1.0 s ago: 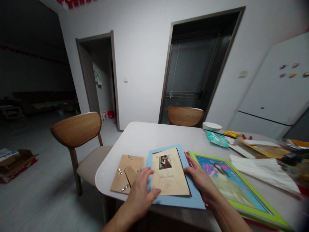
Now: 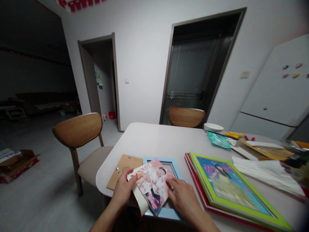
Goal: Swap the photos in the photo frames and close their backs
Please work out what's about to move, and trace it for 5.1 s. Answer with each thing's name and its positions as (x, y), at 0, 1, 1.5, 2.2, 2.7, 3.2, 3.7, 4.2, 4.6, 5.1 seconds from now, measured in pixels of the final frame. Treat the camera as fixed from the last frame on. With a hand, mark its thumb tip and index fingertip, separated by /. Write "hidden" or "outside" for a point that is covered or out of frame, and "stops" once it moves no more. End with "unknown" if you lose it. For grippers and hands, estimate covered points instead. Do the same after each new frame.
pink portrait photo with cream paper insert: (154, 184) (158, 170) (160, 172) (163, 176) (162, 175) (162, 175) (158, 178) (157, 179) (156, 178) (154, 177)
left hand: (137, 176)/(134, 170) (145, 179)/(143, 170) (151, 181)/(153, 173) (159, 188)/(160, 186) (152, 184)/(153, 180) (153, 183)/(154, 175) (147, 186)/(142, 166) (147, 185)/(142, 167) (146, 185)/(147, 176) (144, 179)/(145, 174)
right hand: (170, 188)/(165, 181) (172, 168)/(168, 161) (170, 173)/(164, 166) (172, 173)/(168, 170) (172, 174)/(169, 168) (173, 175)/(168, 169) (169, 175)/(165, 169) (167, 179)/(164, 169) (166, 178)/(164, 173) (165, 178)/(163, 170)

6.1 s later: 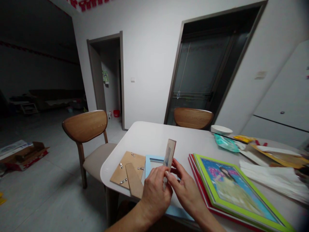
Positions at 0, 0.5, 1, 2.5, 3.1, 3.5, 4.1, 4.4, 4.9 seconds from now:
pink portrait photo with cream paper insert: (168, 161) (159, 172) (168, 174) (162, 177) (162, 178) (167, 179) (169, 180) (166, 179) (166, 175)
left hand: (170, 179)/(173, 170) (158, 176)/(158, 169) (171, 198)/(167, 175) (158, 216)/(157, 200) (157, 215)/(156, 201) (157, 216)/(157, 203) (156, 216)/(157, 203) (155, 215)/(157, 202) (119, 199)/(123, 175)
right hand: (166, 171)/(168, 157) (161, 179)/(159, 170) (182, 172)/(180, 161) (174, 183)/(172, 171) (175, 187)/(172, 174) (179, 177)/(180, 169) (176, 189)/(174, 180) (178, 201)/(172, 183) (132, 190)/(134, 176)

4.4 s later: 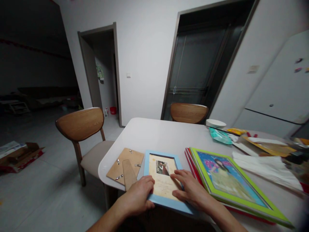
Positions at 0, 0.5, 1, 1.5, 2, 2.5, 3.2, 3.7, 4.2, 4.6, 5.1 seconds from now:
brown backing board with stand: (126, 167) (128, 167) (139, 164) (161, 175) (161, 173) (160, 174) (160, 173) (159, 172) (159, 171) (158, 175) (159, 176)
left hand: (154, 210)/(155, 197) (118, 196)/(122, 172) (135, 186)/(134, 170) (160, 194)/(159, 191) (161, 208)/(157, 193) (159, 208)/(155, 193) (156, 207)/(153, 195) (155, 205)/(152, 193) (155, 205)/(151, 193) (155, 207)/(151, 193) (154, 208)/(153, 190)
right hand: (176, 194)/(170, 178) (131, 187)/(132, 173) (150, 182)/(143, 172) (175, 191)/(169, 181) (175, 172)/(171, 168) (174, 175)/(170, 170) (162, 192)/(160, 194) (152, 171)/(150, 172) (151, 169)/(151, 173) (156, 155)/(156, 157) (158, 154)/(159, 155)

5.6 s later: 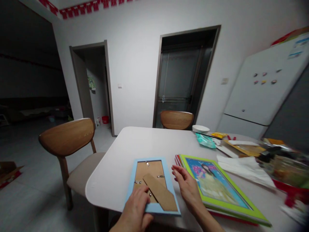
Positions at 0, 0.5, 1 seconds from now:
light blue photo frame: (151, 182) (183, 162) (217, 179)
pink portrait photo with cream paper insert: hidden (183, 161) (216, 177)
left hand: (150, 216)/(154, 205) (184, 180)/(170, 160) (208, 208)/(196, 180)
right hand: (173, 170)/(171, 167) (204, 168)/(202, 159) (238, 179)/(230, 171)

